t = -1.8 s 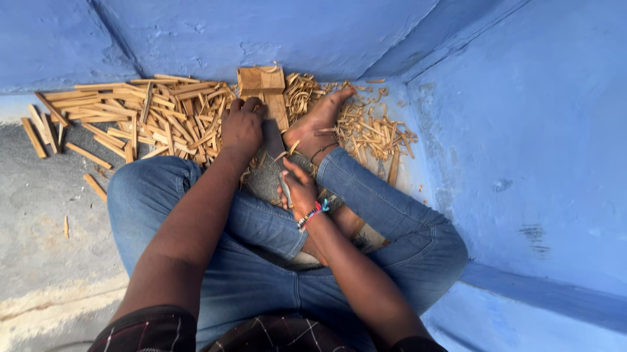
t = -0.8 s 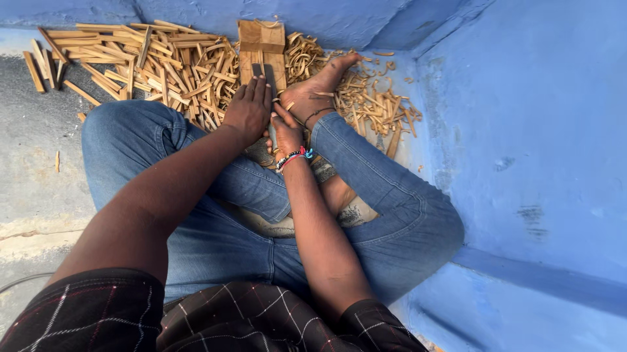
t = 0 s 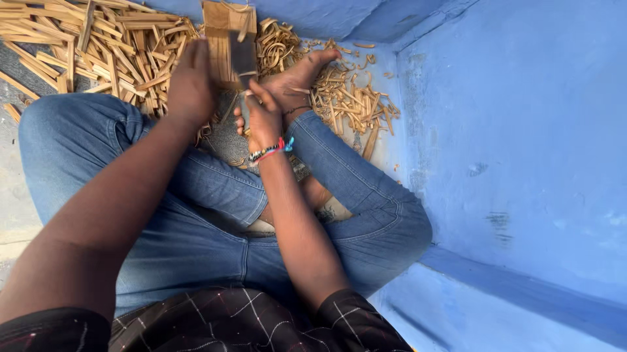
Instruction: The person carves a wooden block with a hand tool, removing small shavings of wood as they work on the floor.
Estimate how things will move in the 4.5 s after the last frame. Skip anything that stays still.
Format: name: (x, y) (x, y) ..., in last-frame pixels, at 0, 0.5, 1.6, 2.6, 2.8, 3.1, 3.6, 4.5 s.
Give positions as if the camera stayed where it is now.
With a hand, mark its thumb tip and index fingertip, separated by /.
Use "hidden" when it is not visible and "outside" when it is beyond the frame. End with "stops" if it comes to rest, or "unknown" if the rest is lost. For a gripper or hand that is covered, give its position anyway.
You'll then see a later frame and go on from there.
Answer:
wide flat metal chisel: (246, 82) (269, 101) (246, 116) (247, 82) (302, 54) (325, 77) (322, 76) (319, 64)
short pale wooden strip: (231, 57) (225, 39) (232, 43) (228, 48) (228, 48) (228, 44) (241, 60) (362, 100)
left hand: (216, 84)/(206, 44) (224, 79)/(232, 62) (223, 72)/(232, 60) (222, 78)/(232, 58) (203, 60)/(208, 37) (233, 65)/(223, 46) (249, 63)/(256, 55) (361, 104)/(355, 88)
right hand: (248, 90)/(249, 79) (266, 117)/(271, 102) (244, 135)/(248, 119) (246, 89)/(250, 81) (295, 85)/(299, 74) (322, 94)/(323, 82) (319, 96)/(324, 85) (308, 96)/(309, 93)

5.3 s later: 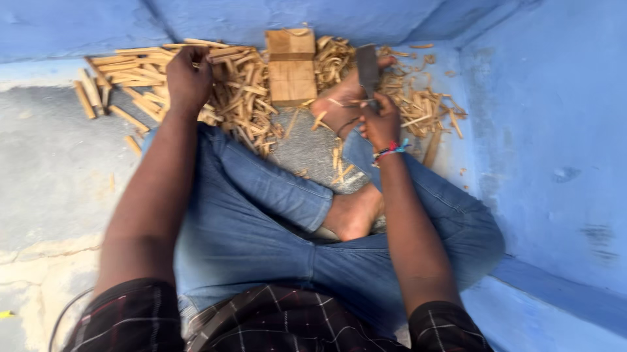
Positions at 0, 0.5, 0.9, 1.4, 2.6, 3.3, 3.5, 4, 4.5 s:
left hand: (208, 53)/(203, 51) (218, 67)/(213, 62) (211, 75)/(208, 71) (207, 59)/(214, 55) (277, 99)/(278, 83) (273, 91)/(272, 84) (258, 74)/(254, 74) (163, 57)/(156, 46) (115, 76)/(99, 55)

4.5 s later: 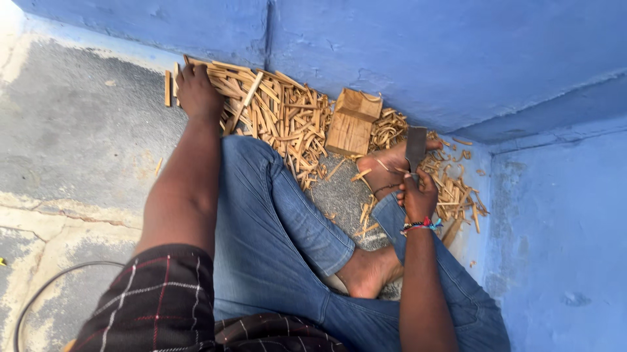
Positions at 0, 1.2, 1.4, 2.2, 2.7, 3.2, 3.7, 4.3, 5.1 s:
thin wooden stick: hidden hidden hidden hidden (195, 80) (238, 72) (326, 107) (345, 118) (339, 131)
left hand: (206, 84)/(202, 64) (217, 91)/(210, 77) (224, 91)/(215, 78) (187, 93)/(158, 80) (195, 96)/(187, 84) (232, 78)/(237, 70) (325, 110)/(325, 97) (336, 130)/(341, 99) (327, 140)/(335, 135)
right hand: (407, 174)/(414, 168) (407, 167)/(411, 162) (407, 166)/(411, 161) (408, 167)/(414, 161) (406, 166)/(412, 160) (401, 167)/(407, 161) (400, 171)/(408, 167) (394, 175)/(399, 170) (397, 174)/(402, 168)

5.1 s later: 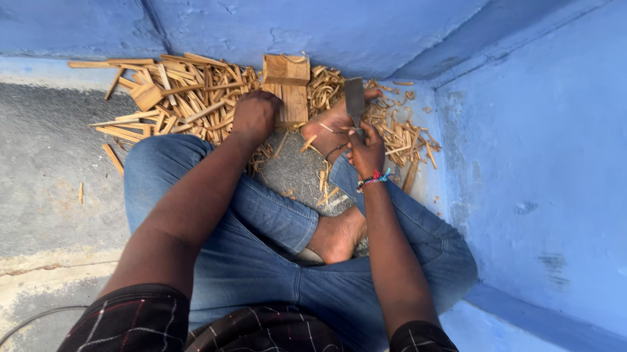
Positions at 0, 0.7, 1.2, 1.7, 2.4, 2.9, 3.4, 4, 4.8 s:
wide flat metal chisel: (357, 121) (336, 134) (312, 184) (291, 163) (294, 158) (293, 139) (290, 127) (294, 117) (297, 157)
left hand: (272, 113)/(280, 106) (282, 120)/(278, 116) (312, 165)/(320, 159) (321, 172)/(321, 171) (324, 169)/(322, 169) (322, 145)/(319, 146) (320, 132)/(316, 132) (270, 94)/(274, 92) (328, 161)/(327, 161)
right hand: (351, 131)/(355, 124) (332, 160)/(337, 141) (303, 193)/(308, 178) (294, 189)/(294, 191) (298, 189)/(296, 188) (292, 161)/(292, 165) (286, 148)/(287, 150) (290, 137)/(299, 115) (298, 183)/(299, 178)

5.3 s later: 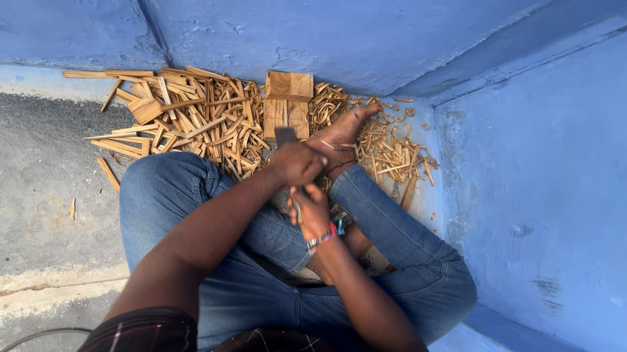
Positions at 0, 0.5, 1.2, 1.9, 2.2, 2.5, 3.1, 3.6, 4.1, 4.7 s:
wide flat metal chisel: (291, 164) (284, 145) (395, 107) (362, 130) (361, 130) (357, 130) (348, 128) (326, 137) (302, 182) (292, 165)
thin wooden stick: (286, 113) (288, 116) (290, 119) (294, 133) (287, 122) (284, 131) (283, 116) (283, 116) (293, 117) (293, 117)
left hand: (323, 161)/(318, 163) (308, 121)/(307, 123) (287, 131)/(280, 120) (279, 130)/(281, 124) (276, 126)/(268, 124) (278, 134)/(274, 123) (273, 132)/(275, 129) (279, 132)/(277, 127) (330, 189)/(322, 189) (324, 168)/(313, 171)
right hand: (292, 186)/(293, 188) (283, 164)/(284, 156) (376, 138)/(398, 113) (354, 138)/(363, 128) (355, 138)/(364, 128) (350, 139)/(359, 129) (339, 141)/(349, 128) (321, 155)/(331, 137) (297, 209)/(298, 205) (291, 193)/(291, 193)

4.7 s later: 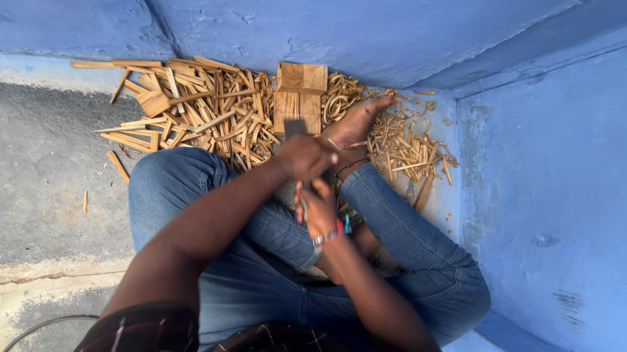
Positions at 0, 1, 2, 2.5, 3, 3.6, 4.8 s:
wide flat metal chisel: (299, 158) (362, 113) (307, 162) (297, 148) (310, 134) (319, 146) (305, 139)
left hand: (333, 162)/(321, 165) (283, 104)/(286, 93) (315, 146)/(318, 146) (332, 146)/(324, 148) (302, 95)/(305, 98) (287, 116)/(288, 116) (334, 141)/(330, 141)
right hand: (297, 188)/(296, 188) (348, 141)/(369, 117) (301, 179)/(309, 160) (298, 171)/(297, 173) (310, 151)/(316, 135) (311, 166)/(322, 147) (305, 164)/(305, 165)

